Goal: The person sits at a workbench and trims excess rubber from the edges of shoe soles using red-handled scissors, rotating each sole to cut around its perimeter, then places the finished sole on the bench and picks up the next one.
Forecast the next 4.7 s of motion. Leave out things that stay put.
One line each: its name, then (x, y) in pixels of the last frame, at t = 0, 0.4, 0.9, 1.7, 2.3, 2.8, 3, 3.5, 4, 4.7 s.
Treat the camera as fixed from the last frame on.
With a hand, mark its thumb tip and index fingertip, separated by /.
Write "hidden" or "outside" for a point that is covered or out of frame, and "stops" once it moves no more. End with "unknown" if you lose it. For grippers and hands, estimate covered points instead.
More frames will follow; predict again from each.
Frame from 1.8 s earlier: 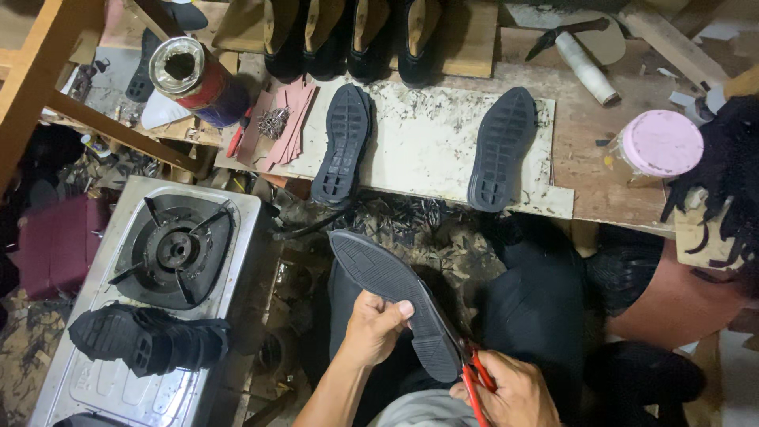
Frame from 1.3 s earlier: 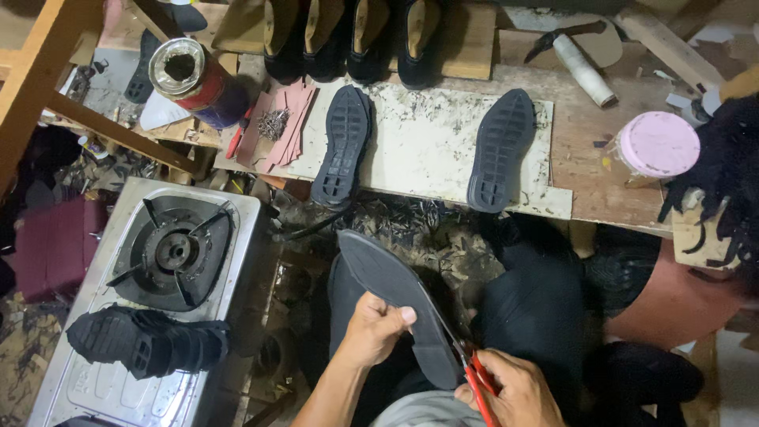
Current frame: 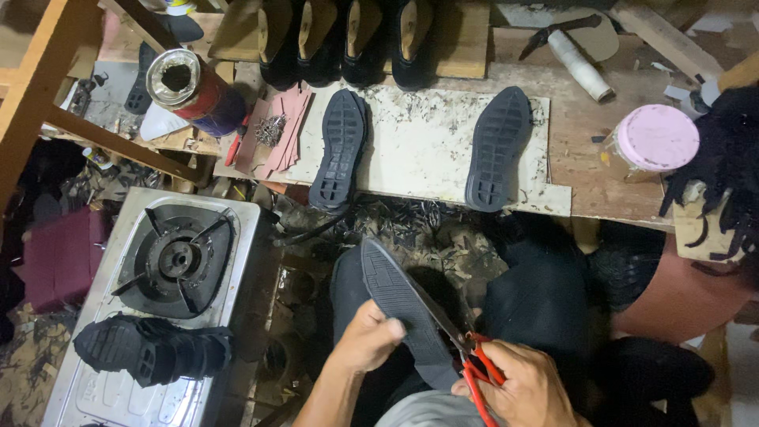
black rubber shoe sole: (408, 308) (408, 306) (411, 307) (411, 314) (410, 301) (420, 315) (410, 312) (402, 328) (410, 340) (450, 356)
red-handled scissors: (465, 349) (462, 347) (463, 341) (467, 342) (472, 334) (468, 330) (478, 337) (497, 359) (494, 365) (484, 333)
left hand: (403, 323)/(411, 302) (399, 303)/(397, 274) (403, 307)/(403, 286) (408, 318)/(413, 296) (391, 292)/(397, 283) (405, 302)/(412, 292) (399, 305)/(407, 294) (395, 323)/(401, 317) (404, 339)/(407, 326) (447, 354)/(459, 328)
right hand: (457, 391)/(467, 340) (452, 382)/(470, 345) (454, 379)/(467, 331) (454, 381)/(470, 333) (461, 372)/(477, 338) (453, 368)/(476, 326) (468, 382)/(485, 341) (501, 407)/(510, 365) (496, 417)/(506, 373) (471, 369)/(478, 349)

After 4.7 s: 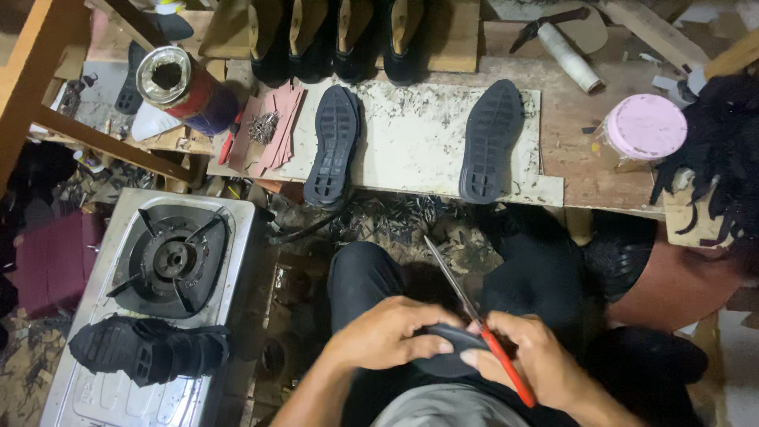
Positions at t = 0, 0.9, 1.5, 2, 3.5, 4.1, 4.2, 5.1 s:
black rubber shoe sole: (448, 349) (365, 261) (366, 269) (365, 273) (388, 288) (393, 300) (393, 299) (407, 313)
red-handled scissors: (482, 325) (477, 332) (474, 336) (471, 335) (474, 342) (473, 352) (472, 352) (473, 360)
left hand: (444, 347)/(456, 320) (372, 275)/(364, 251) (373, 287)/(366, 263) (375, 294)/(372, 269) (384, 292)/(388, 273) (392, 298)/(394, 280) (393, 297)/(394, 279) (404, 305)/(404, 284)
right hand: (469, 361)/(475, 341) (466, 369)/(476, 319) (466, 379)/(478, 332) (465, 375)/(475, 333) (468, 383)/(475, 331) (467, 391)/(482, 359) (470, 389)/(483, 368) (471, 384)/(476, 372)

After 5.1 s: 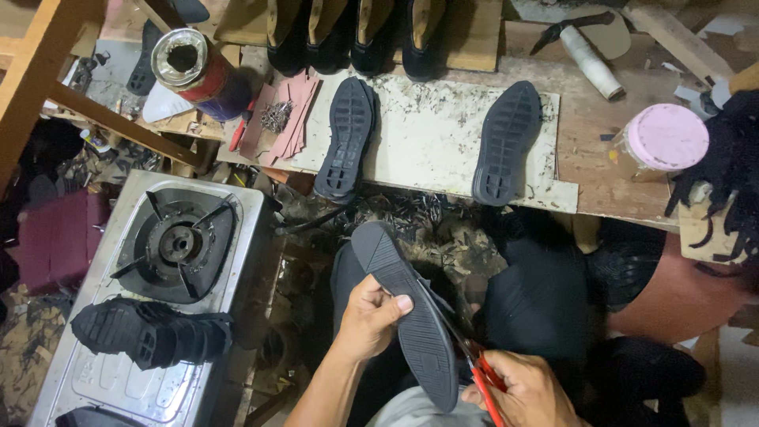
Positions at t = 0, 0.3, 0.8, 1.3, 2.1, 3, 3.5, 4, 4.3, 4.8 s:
black rubber shoe sole: (410, 311) (410, 315) (428, 320) (438, 307) (429, 324) (403, 297) (416, 304) (413, 307) (412, 330) (412, 330)
red-handled scissors: (473, 362) (471, 362) (474, 353) (488, 347) (471, 324) (499, 337) (477, 340) (497, 348) (493, 330) (470, 318)
left hand: (408, 303)/(409, 281) (410, 300)/(410, 277) (425, 309)/(429, 289) (431, 300)/(434, 276) (416, 305)/(424, 280) (421, 332)/(411, 260) (438, 332)/(423, 262) (420, 336)/(416, 259) (361, 272)/(382, 223) (377, 267)/(406, 242)
right hand: (469, 385)/(475, 374) (466, 383)/(464, 365) (469, 372)/(473, 348) (472, 386)/(474, 345) (456, 369)/(473, 313) (488, 367)/(511, 344) (466, 383)/(480, 329) (491, 394)/(495, 365) (483, 362)/(499, 330) (460, 348)/(486, 310)

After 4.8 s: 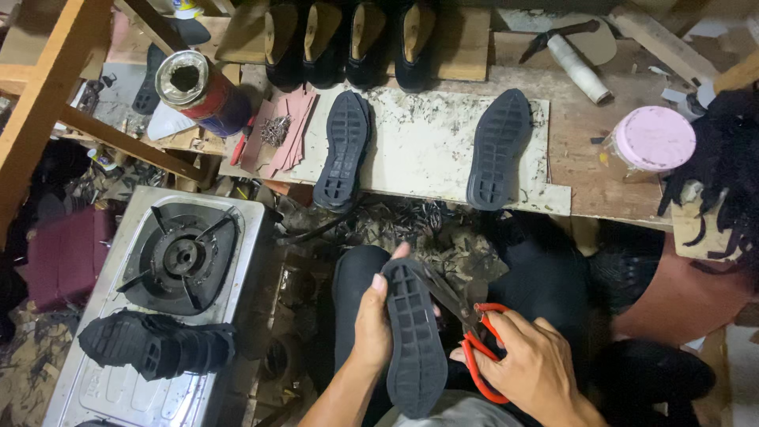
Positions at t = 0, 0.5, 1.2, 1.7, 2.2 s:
black rubber shoe sole: (414, 337) (414, 332) (463, 173) (490, 143) (490, 149)
red-handled scissors: (471, 323) (477, 324) (509, 336) (502, 331) (501, 329)
left hand: (376, 274)/(406, 249) (391, 282)/(422, 263) (453, 209)/(413, 180) (509, 195)/(475, 181) (368, 171)/(347, 153)
right hand: (462, 354)/(487, 315) (474, 357)/(490, 325) (498, 347)/(518, 327) (489, 341)/(508, 316) (488, 342)/(511, 320)

